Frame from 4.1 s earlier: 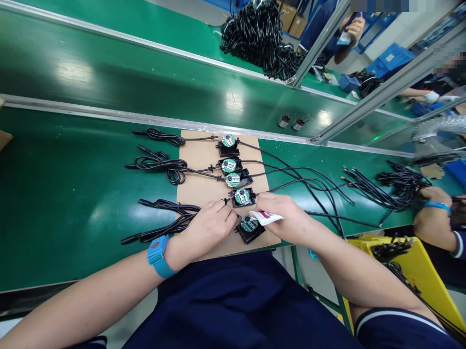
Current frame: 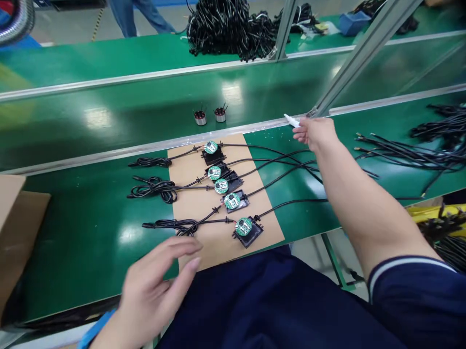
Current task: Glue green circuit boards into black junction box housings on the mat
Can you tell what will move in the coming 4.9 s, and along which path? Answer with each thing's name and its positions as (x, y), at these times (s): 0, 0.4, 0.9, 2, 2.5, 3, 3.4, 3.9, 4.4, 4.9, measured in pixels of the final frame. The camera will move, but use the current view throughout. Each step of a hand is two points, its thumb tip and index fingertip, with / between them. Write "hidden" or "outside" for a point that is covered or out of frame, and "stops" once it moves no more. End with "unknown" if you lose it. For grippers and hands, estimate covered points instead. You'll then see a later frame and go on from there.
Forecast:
white glue tube: (293, 121) (301, 124) stops
right hand: (302, 122)/(298, 132) (271, 215)/(260, 212) (265, 212)/(258, 213) (253, 243)/(255, 223) (265, 237)/(261, 236) (267, 234)/(271, 240) (263, 231)/(264, 235) (258, 222)/(259, 226) (259, 223)/(260, 227) (259, 223)/(257, 224)

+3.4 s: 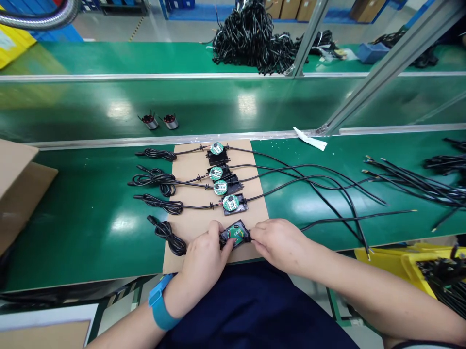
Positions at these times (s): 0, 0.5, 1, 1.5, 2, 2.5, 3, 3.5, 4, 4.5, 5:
left hand: (228, 239)/(222, 233) (227, 238)/(227, 231) (228, 235)/(229, 230) (227, 235)/(228, 230) (227, 236)/(229, 227) (227, 235)/(228, 229) (227, 237)/(227, 235) (218, 248)/(222, 242) (219, 243)/(221, 246) (207, 250)/(219, 243) (211, 247)/(218, 246)
right hand: (256, 241)/(257, 246) (253, 231)/(253, 236) (253, 232)/(254, 237) (254, 232)/(251, 233) (254, 233)/(256, 236) (248, 244)/(237, 238) (237, 239)/(241, 241) (245, 241)/(245, 245) (242, 240)/(243, 243) (243, 240)/(243, 244) (243, 243)/(238, 239)

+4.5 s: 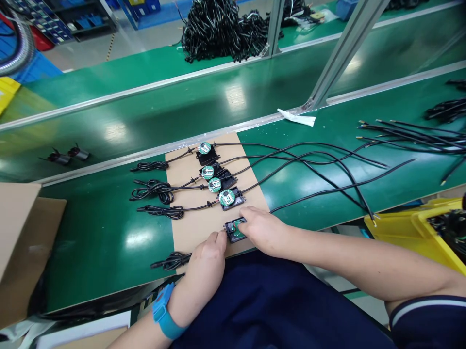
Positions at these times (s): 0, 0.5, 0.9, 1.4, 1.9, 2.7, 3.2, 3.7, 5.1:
junction box with wired green board: (229, 198) (229, 198) (229, 198) (229, 198) (229, 198) (229, 201) (230, 202) (230, 209) (230, 210)
left hand: (214, 247)/(224, 238) (216, 244)/(224, 241) (217, 244)/(228, 232) (214, 241)/(226, 231) (218, 243)/(227, 237) (213, 208)/(215, 206) (224, 203)/(217, 202) (224, 209)/(218, 202) (224, 210)/(220, 209)
right hand: (245, 231)/(246, 235) (245, 233)/(241, 231) (244, 248)/(234, 229) (244, 246)/(235, 227) (246, 250)/(237, 231) (251, 203)/(247, 204) (248, 210)/(251, 214) (244, 213)/(248, 218) (242, 212)/(252, 219)

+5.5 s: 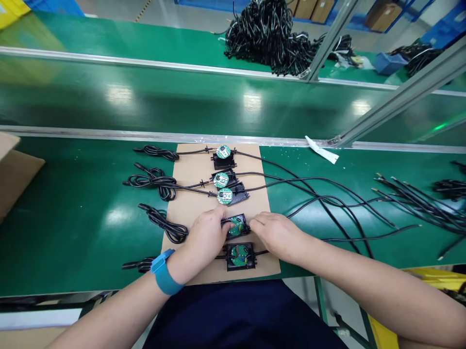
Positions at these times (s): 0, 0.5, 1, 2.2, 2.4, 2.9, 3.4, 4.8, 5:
left hand: (228, 223)/(224, 224) (227, 223)/(226, 223) (228, 223)/(227, 221) (221, 227)/(214, 242) (218, 226)/(217, 232) (208, 230)/(214, 233) (213, 233)/(216, 236) (219, 201)/(212, 194) (225, 199)/(217, 198)
right hand: (255, 230)/(253, 234) (255, 227)/(252, 229) (251, 230)/(242, 218) (239, 235)/(232, 218) (241, 231)/(227, 218) (241, 235)/(227, 221) (237, 240)/(228, 227) (247, 213)/(245, 215) (249, 210)/(250, 213)

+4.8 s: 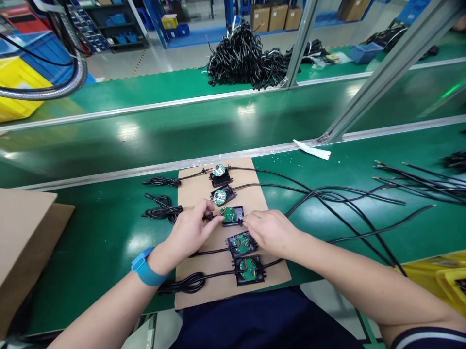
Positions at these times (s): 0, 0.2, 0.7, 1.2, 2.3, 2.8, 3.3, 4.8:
left hand: (220, 218)/(213, 212) (226, 215)/(218, 214) (227, 216)/(220, 214) (225, 218)/(219, 218) (225, 218)/(219, 216) (224, 218)/(219, 215) (225, 221)/(219, 216) (213, 227)/(216, 231)
right hand: (247, 224)/(247, 227) (249, 221)/(251, 224) (247, 219)/(251, 223) (247, 217)/(246, 219) (245, 214)/(247, 218) (249, 218)/(246, 217) (234, 227)/(237, 224) (238, 226)/(223, 219)

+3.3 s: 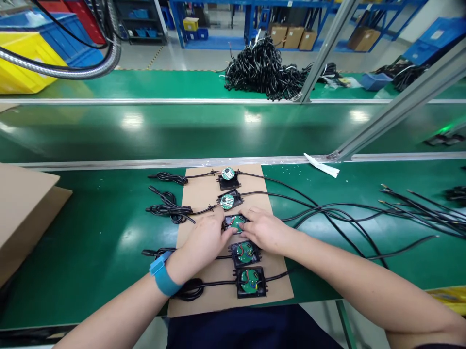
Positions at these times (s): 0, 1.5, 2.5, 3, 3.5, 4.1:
junction box with wired green board: (235, 224) (235, 226) (239, 233) stops
left hand: (231, 226)/(225, 220) (218, 231)/(221, 236) (217, 217)/(217, 202) (219, 201)/(215, 203) (227, 202)/(218, 201) (226, 206)/(220, 201)
right hand: (240, 234)/(242, 231) (244, 234)/(228, 224) (251, 200)/(244, 195) (249, 208)/(246, 211) (248, 203)/(249, 209) (247, 206)/(245, 207)

